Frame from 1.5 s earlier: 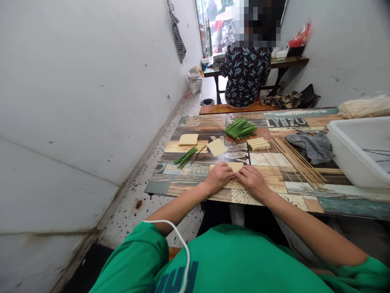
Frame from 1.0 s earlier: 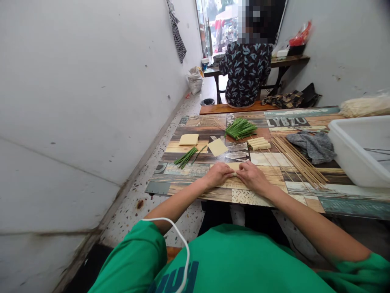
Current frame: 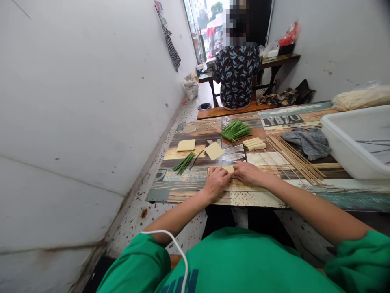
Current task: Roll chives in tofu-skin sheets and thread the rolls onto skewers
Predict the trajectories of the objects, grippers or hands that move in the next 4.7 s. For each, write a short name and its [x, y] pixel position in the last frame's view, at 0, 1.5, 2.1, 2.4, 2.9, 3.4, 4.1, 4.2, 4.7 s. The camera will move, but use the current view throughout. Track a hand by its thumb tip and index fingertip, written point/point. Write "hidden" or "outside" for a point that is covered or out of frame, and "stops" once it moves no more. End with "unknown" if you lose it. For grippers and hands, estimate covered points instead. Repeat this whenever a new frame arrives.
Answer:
tofu-skin sheet: [230, 169] [231, 167] [231, 165] [232, 162] [235, 165] stops
bamboo skewer: hidden hidden hidden hidden hidden [282, 159] [252, 180] stops
left hand: [232, 178]/[231, 177] [231, 172]/[230, 174] [233, 168]/[230, 172] [232, 166]/[230, 170] [233, 167]/[234, 168] stops
right hand: [233, 175]/[238, 180] [232, 171]/[236, 174] [231, 167]/[235, 170] [233, 166]/[236, 169] [274, 157]/[277, 159] [283, 156]/[285, 157] [267, 198]/[256, 189] [266, 199]/[255, 190] [262, 196]/[254, 188]

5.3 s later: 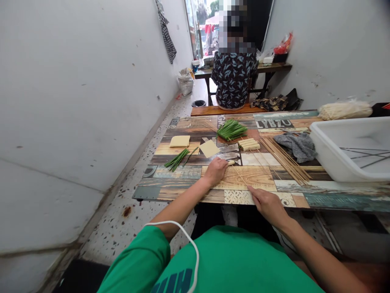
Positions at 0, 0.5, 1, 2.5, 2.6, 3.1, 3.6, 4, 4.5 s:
tofu-skin sheet: [209, 148] [209, 148] [209, 148] [213, 169] [213, 171] stops
bamboo skewer: [243, 179] [239, 175] [241, 167] hidden hidden hidden hidden hidden hidden
small bunch of chives: [177, 160] [177, 160] [177, 160] [177, 160] [177, 160] [177, 157] [183, 155] [184, 154] [186, 152]
left hand: [229, 164]/[228, 168] [228, 164]/[229, 168] [234, 164]/[233, 168] [211, 181]/[210, 181] [210, 180]/[210, 182] [185, 166]/[189, 160] [177, 153]/[181, 156] [177, 154]/[180, 158] [184, 156]/[185, 151]
right hand: [253, 194]/[246, 186] [247, 185]/[240, 179] [246, 172]/[244, 171] [201, 154]/[198, 153] [185, 153]/[185, 154] [184, 148]/[188, 150] [185, 150]/[185, 149] [189, 154]/[186, 148] [188, 148]/[191, 149]

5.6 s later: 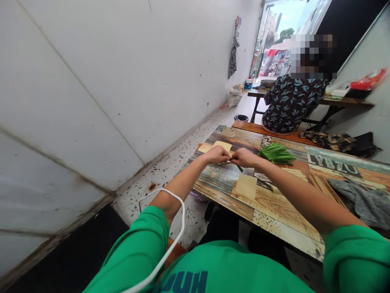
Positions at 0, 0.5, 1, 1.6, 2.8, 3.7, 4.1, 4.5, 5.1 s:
small bunch of chives: [230, 160] [238, 161] [245, 170] [252, 179] hidden hidden hidden hidden hidden
left hand: [228, 159]/[228, 164] [238, 160]/[241, 162] [253, 168]/[252, 173] [254, 177]/[250, 176] [247, 196]/[245, 196] [245, 188]/[246, 190] [250, 192]/[249, 188] [248, 190]/[246, 193] [248, 189]/[244, 190]
right hand: [233, 161]/[234, 164] [234, 158]/[240, 162] [250, 165]/[250, 168] [254, 180]/[253, 181] [248, 195]/[248, 196] [248, 188]/[247, 191] [249, 188]/[249, 191] [250, 187]/[249, 188] [247, 189]/[250, 194]

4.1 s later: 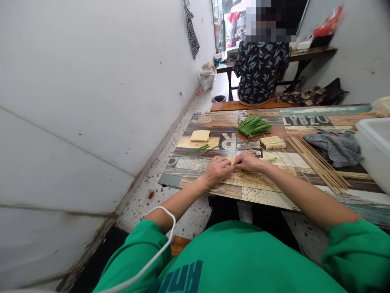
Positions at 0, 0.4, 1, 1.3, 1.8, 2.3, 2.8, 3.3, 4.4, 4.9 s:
left hand: [234, 172]/[233, 168] [232, 171]/[232, 174] [232, 170]/[230, 172] [231, 169]/[228, 172] [231, 169]/[229, 171] [229, 167]/[229, 170] [231, 169]/[229, 171] [231, 167]/[228, 172] [229, 165]/[228, 168] [229, 162]/[230, 162]
right hand: [234, 168]/[235, 171] [234, 167]/[234, 169] [232, 169]/[236, 173] [231, 169]/[235, 171] [232, 169]/[234, 173] [233, 168]/[235, 170] [232, 168]/[237, 171] [232, 167]/[235, 169] [231, 163]/[234, 166] [230, 160]/[234, 163]

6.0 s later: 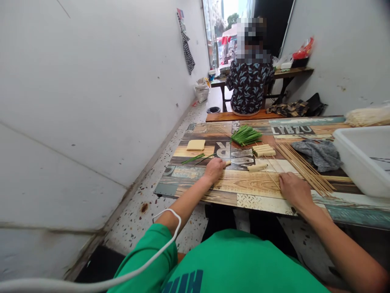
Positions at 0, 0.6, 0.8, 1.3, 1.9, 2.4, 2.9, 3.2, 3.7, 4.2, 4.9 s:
tofu-skin sheet: [258, 168] [257, 170] [238, 176] [236, 179] [234, 176] [231, 174] [228, 168] [230, 167] [260, 172] stops
tofu-skin sheet: [227, 164] [227, 163] [227, 163] [227, 164] [227, 163] [227, 163] [226, 164] [228, 164] [257, 169] [254, 169] [254, 169]
bamboo skewer: [272, 175] [271, 170] [250, 184] [246, 185] [245, 181] [242, 179] [235, 168] [236, 168] [267, 178] stops
left hand: [225, 163]/[223, 167] [226, 162]/[223, 166] [226, 163]/[223, 166] [227, 163]/[224, 167] [226, 163]/[224, 167] [226, 163]/[223, 168] [226, 164]/[224, 168] [229, 167]/[228, 167] [259, 175]/[254, 172] [230, 143]/[231, 149] [239, 146]/[236, 142]
right hand: [281, 178]/[281, 180] [272, 179]/[271, 181] [257, 186]/[255, 188] [252, 186]/[250, 190] [249, 184]/[249, 188] [246, 181]/[246, 186] [239, 171]/[239, 175] [241, 172]/[240, 175] [261, 157]/[262, 162] [239, 140]/[241, 142] [245, 130]/[245, 132]

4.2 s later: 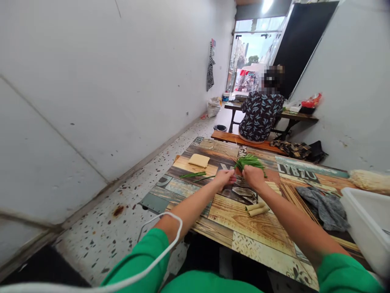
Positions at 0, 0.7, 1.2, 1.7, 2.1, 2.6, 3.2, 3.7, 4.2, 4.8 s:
large handful of chives: [247, 164] [251, 171] [240, 178] [210, 197] [214, 196] [216, 183] [215, 181] [212, 185] [199, 181] [213, 186]
left hand: [235, 171]/[235, 177] [244, 176]/[242, 171] [232, 163]/[234, 165] [215, 180]/[212, 184] [221, 183]/[218, 184] [219, 170]/[216, 164] [224, 171]/[226, 170] [222, 173]/[221, 176] [214, 175]/[210, 177] [225, 175]/[222, 181]
right hand: [245, 170]/[246, 172] [254, 162]/[252, 163] [237, 160]/[240, 162] [221, 176]/[225, 180] [226, 177]/[233, 181] [231, 172]/[232, 176] [226, 172]/[226, 177] [226, 176]/[225, 180] [241, 179]/[241, 184] [225, 179]/[224, 184]

